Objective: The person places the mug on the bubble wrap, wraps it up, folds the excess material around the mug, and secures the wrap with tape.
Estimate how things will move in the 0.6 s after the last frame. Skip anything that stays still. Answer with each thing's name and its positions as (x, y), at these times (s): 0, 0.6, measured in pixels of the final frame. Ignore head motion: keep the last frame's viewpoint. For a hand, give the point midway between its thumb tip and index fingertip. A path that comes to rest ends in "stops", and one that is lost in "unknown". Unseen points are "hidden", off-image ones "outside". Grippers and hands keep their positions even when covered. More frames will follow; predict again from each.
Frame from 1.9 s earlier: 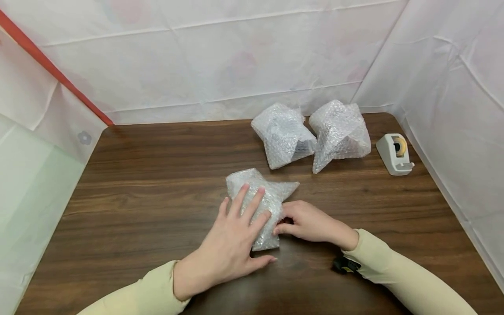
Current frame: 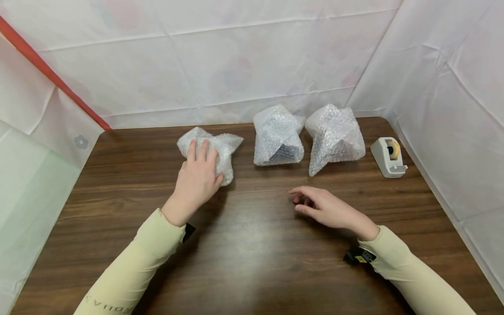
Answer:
bubble-wrapped mug: (209, 154) (212, 142)
left hand: (210, 166) (213, 152)

